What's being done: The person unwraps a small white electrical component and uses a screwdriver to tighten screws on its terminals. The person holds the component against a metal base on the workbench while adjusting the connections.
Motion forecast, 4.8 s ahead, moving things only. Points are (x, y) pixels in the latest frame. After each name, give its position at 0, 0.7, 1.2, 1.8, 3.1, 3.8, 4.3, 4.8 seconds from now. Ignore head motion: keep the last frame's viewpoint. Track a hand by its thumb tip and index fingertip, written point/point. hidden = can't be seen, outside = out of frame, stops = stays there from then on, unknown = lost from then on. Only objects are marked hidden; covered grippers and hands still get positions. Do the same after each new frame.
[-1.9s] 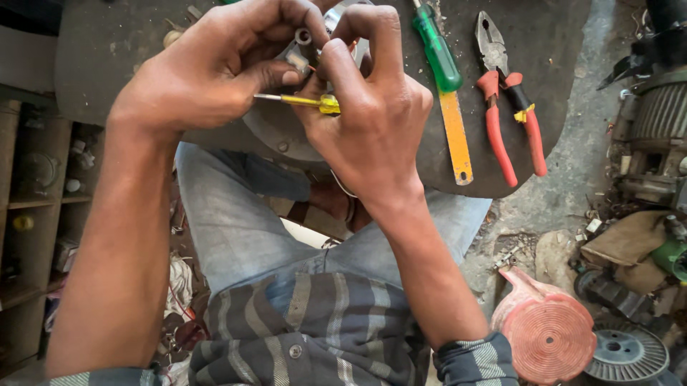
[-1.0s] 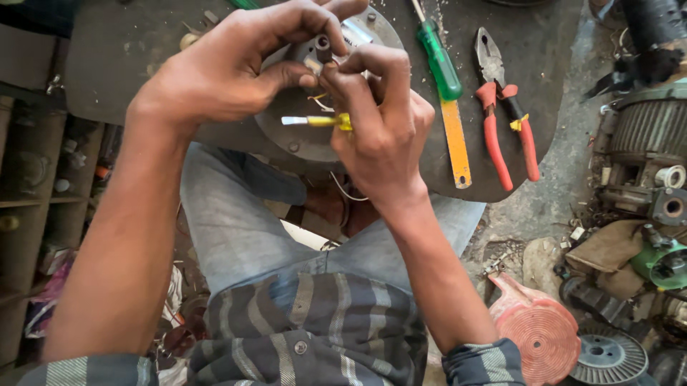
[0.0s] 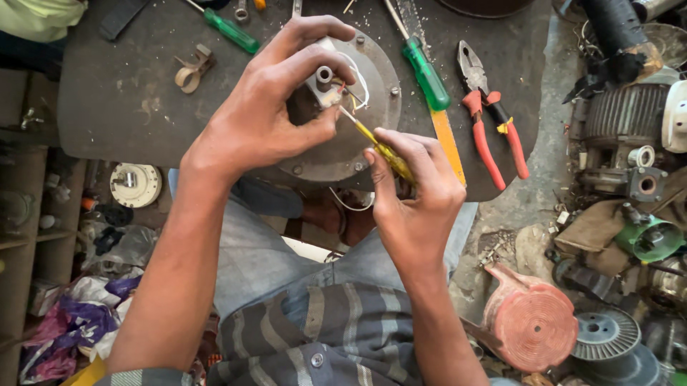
small yellow screwdriver: (384, 150) (378, 152) (375, 148) (369, 121) (386, 134) (389, 134) (379, 118) (369, 104)
round grey fan motor with white capacitor and terminal block: (333, 107) (332, 108) (324, 101) (317, 93) (319, 79) (316, 77) (315, 82) (318, 88)
left hand: (335, 113)/(340, 85) (336, 110)/(339, 86) (342, 106)/(343, 80) (340, 105)/(351, 59) (347, 104)/(354, 68) (347, 100)/(354, 61) (343, 96)/(355, 59) (345, 98)/(356, 55)
right hand: (373, 152)/(383, 131) (363, 153)/(385, 136) (361, 142)/(385, 144) (382, 137)/(383, 133) (382, 134)/(391, 125) (369, 130)/(393, 103) (377, 121)/(380, 107) (381, 129)/(371, 104)

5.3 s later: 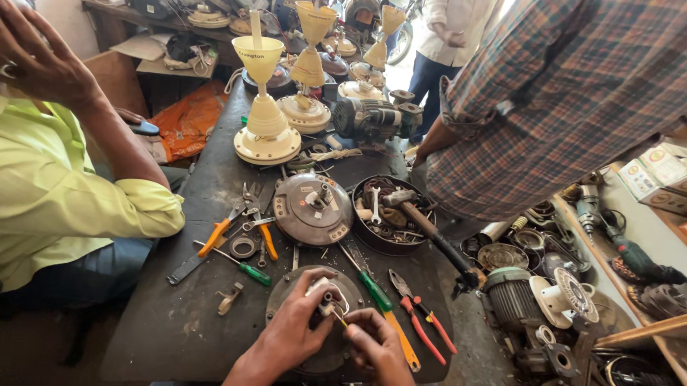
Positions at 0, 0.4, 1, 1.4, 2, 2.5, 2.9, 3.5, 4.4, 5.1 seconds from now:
small yellow screwdriver: (343, 322) (344, 321) (346, 325) (344, 319) (356, 339) (359, 359) (356, 351) stops
left hand: (333, 320)/(339, 292) (332, 320)/(338, 295) (335, 322)/(340, 296) (333, 318)/(339, 293) (329, 325)/(325, 280) (328, 321)/(331, 287) (328, 323)/(332, 289) stops
right hand: (351, 333)/(349, 322) (354, 341)/(348, 322) (352, 332)/(349, 323) (352, 329)/(348, 320) (354, 346)/(356, 331) (346, 343)/(348, 333) (344, 342)/(348, 328) stops

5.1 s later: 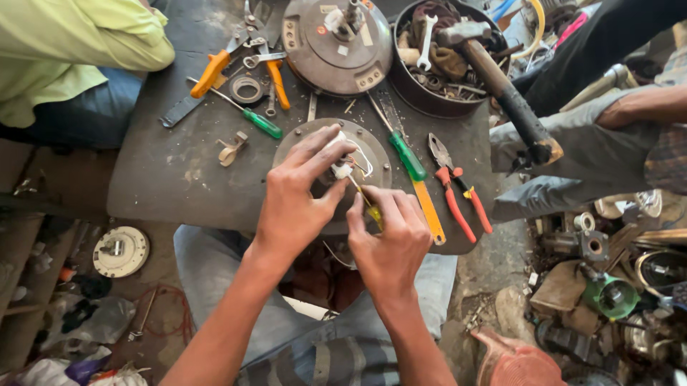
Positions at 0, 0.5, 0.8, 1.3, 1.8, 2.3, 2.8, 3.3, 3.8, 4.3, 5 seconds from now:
small yellow screwdriver: (371, 209) (393, 226) (375, 208) (375, 210) (368, 201) (365, 197) (355, 199) (347, 189) (356, 219) (371, 203) (349, 221)
left hand: (346, 177)/(351, 144) (345, 181)/(352, 148) (330, 184)/(356, 152) (341, 201)/(331, 183) (332, 199)/(329, 189) (323, 193)/(317, 167) (319, 197)/(313, 168) (329, 192)/(358, 144) (325, 184)/(360, 167) (321, 185)/(364, 151) (319, 184)/(360, 161)
right hand: (360, 198)/(365, 187) (377, 208)/(384, 191) (350, 206)/(354, 179) (357, 203)/(358, 187) (354, 202)/(350, 184) (350, 198)/(354, 172) (341, 200)/(349, 175) (354, 187)/(353, 177) (350, 203)/(348, 186) (350, 185)/(358, 174) (359, 190)/(347, 175)

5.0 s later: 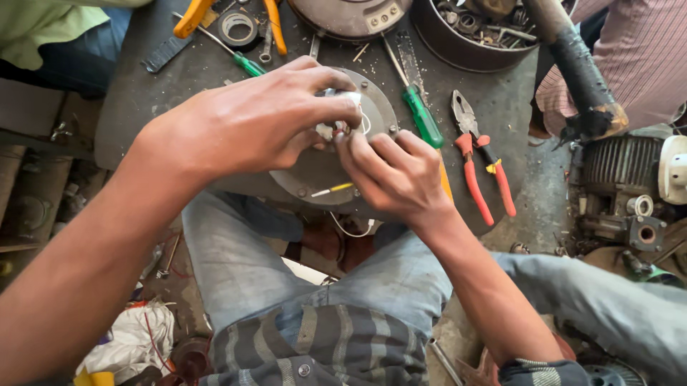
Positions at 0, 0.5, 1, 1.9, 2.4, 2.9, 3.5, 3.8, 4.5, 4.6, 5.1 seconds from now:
small yellow screwdriver: (339, 188) (365, 192) (370, 172) (364, 145) (383, 171) (399, 187) (368, 185) (368, 184) (358, 168) (356, 165) (361, 186)
left hand: (306, 142)/(354, 116) (308, 151)/(353, 117) (307, 149)/(359, 115) (316, 149)/(357, 112) (313, 148)/(362, 113) (327, 148)/(351, 102) (326, 147)/(354, 105) (327, 149)/(354, 104) (328, 151)/(352, 107) (328, 152)/(351, 110) (331, 148)/(355, 106)
right hand: (355, 152)/(340, 133) (345, 153)/(359, 142) (349, 150)/(364, 135) (336, 138)/(344, 141) (362, 151)/(382, 129) (391, 192)/(387, 161) (358, 182)/(367, 168) (359, 186)/(368, 170) (361, 181)/(368, 167) (361, 178)/(365, 165) (353, 191)/(366, 176)

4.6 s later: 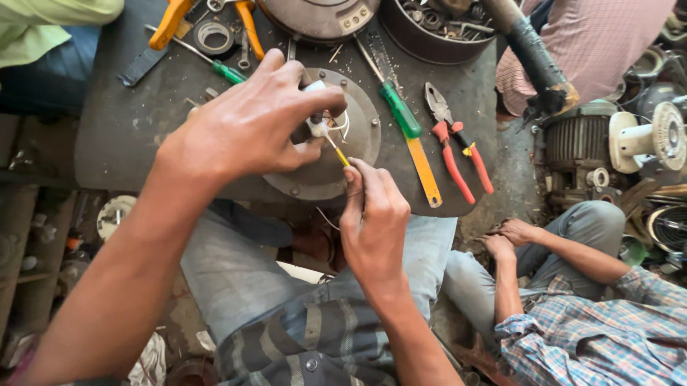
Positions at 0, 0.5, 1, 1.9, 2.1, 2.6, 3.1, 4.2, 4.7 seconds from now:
small yellow screwdriver: (343, 159) (350, 178) (349, 168) (351, 170) (350, 158) (347, 151) (354, 163) (345, 149) (350, 176)
left hand: (315, 149)/(334, 107) (318, 144)/(337, 102) (315, 152)/(336, 99) (322, 138)/(335, 88) (322, 136)/(339, 81) (321, 135)/(339, 83) (324, 141)/(337, 81) (325, 143)/(336, 92) (329, 144)/(330, 91)
right hand: (349, 170)/(352, 158) (343, 183)/(354, 167) (347, 172)/(353, 172) (349, 168)/(356, 171) (354, 156)/(356, 163) (356, 151)/(355, 165) (352, 159)/(355, 166) (343, 163)/(346, 144) (358, 160)/(350, 160)

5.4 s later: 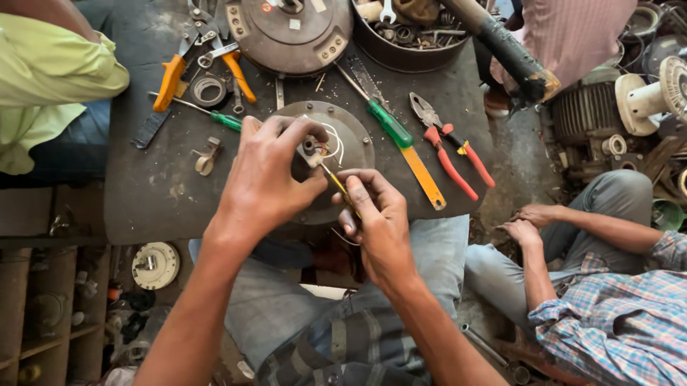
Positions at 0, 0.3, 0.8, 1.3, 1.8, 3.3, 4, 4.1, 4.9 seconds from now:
small yellow screwdriver: (342, 190) (334, 180) (336, 187) (340, 196) (342, 204) (350, 165) (363, 199) (361, 195) (356, 179)
round grey fan motor with white capacitor and terminal block: (317, 161) (316, 162) (317, 162) (319, 164) (322, 161) (326, 148) (325, 166) (324, 171) (329, 176)
left hand: (318, 175)/(318, 137) (320, 173)/(318, 137) (318, 177)/(323, 137) (315, 179)/(324, 141) (311, 180)/(323, 144) (312, 184)/(330, 128) (326, 173)/(323, 139) (325, 173)/(316, 142) (317, 175)/(319, 149)
right hand: (347, 181)/(339, 177) (338, 187)/(339, 179) (332, 188)/(331, 186) (329, 188)/(335, 188) (329, 197)/(346, 193) (326, 161)/(328, 142) (354, 199)/(362, 185) (354, 198)/(362, 185) (355, 189)/(361, 171)

